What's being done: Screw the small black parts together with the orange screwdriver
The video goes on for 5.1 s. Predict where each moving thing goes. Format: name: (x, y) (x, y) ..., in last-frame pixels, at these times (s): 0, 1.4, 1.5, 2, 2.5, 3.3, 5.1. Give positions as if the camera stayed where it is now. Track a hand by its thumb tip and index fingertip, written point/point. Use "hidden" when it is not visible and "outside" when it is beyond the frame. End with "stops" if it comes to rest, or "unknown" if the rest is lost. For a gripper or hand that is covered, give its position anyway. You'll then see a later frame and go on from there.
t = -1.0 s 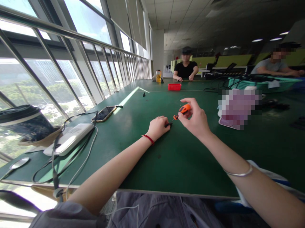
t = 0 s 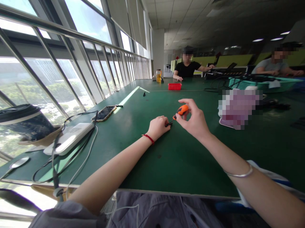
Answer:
right hand: (176, 115)/(178, 104) (177, 114)/(178, 108) (177, 114)/(180, 104) (177, 114)/(180, 104) (176, 114)/(178, 109) (176, 112)/(179, 114) (176, 116)/(179, 119)

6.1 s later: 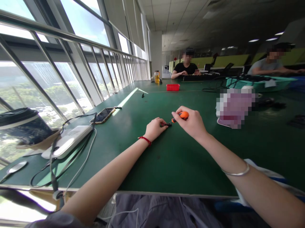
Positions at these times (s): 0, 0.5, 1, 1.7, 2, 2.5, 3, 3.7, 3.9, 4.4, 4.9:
orange screwdriver: (179, 118) (180, 118) (179, 118) (178, 114) (179, 119) (176, 117) (182, 114) (174, 122) stops
right hand: (173, 115)/(177, 119) (174, 114)/(177, 115) (173, 114)/(176, 117) (174, 117)/(176, 106) (172, 117)/(174, 116) (173, 116)/(174, 117) (178, 109)/(181, 114) (172, 129)/(170, 124) (171, 125)/(169, 123) stops

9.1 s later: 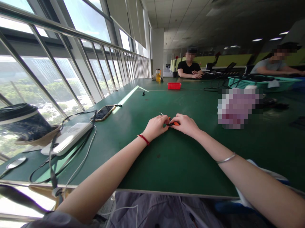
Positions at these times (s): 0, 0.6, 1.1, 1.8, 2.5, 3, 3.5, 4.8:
orange screwdriver: (173, 122) (172, 120) (173, 121) (173, 119) (173, 118) (173, 117) (173, 119) (183, 110)
right hand: (172, 126)/(170, 124) (172, 126)/(170, 123) (172, 125)/(171, 124) (172, 124)/(171, 122) (172, 123)/(170, 121) (173, 121)/(171, 120) (172, 124)/(171, 122) (178, 112)/(179, 110)

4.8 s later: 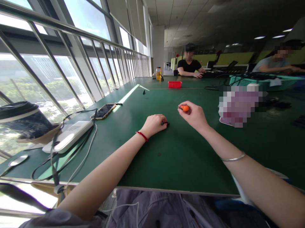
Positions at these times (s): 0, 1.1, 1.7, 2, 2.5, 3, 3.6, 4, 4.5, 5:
orange screwdriver: (184, 108) (185, 109) (185, 112) (184, 109) (185, 108) (185, 111) (185, 114) (184, 114) (183, 116) (177, 116)
right hand: (179, 111)/(179, 109) (181, 106)/(185, 109) (180, 106)/(185, 113) (180, 109)/(186, 101) (178, 109)/(186, 101) (180, 108)/(187, 102) (179, 109)/(182, 106) (178, 111)/(182, 107) (177, 113)/(177, 116) (173, 121)/(172, 118)

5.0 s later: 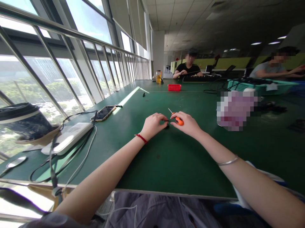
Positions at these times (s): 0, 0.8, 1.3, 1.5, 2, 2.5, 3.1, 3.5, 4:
orange screwdriver: (177, 118) (182, 115) (186, 116) stops
small black part assembly: (167, 124) (167, 124) (166, 126) (153, 117) (115, 119) stops
left hand: (167, 123)/(167, 123) (167, 123)/(167, 123) (166, 128)/(166, 128) (154, 119)/(154, 120) (117, 119)/(113, 118) (114, 118)/(110, 117) (114, 118)/(111, 118) stops
right hand: (172, 123)/(172, 120) (177, 118)/(176, 118) (183, 119)/(182, 119) (182, 119)/(181, 119) stops

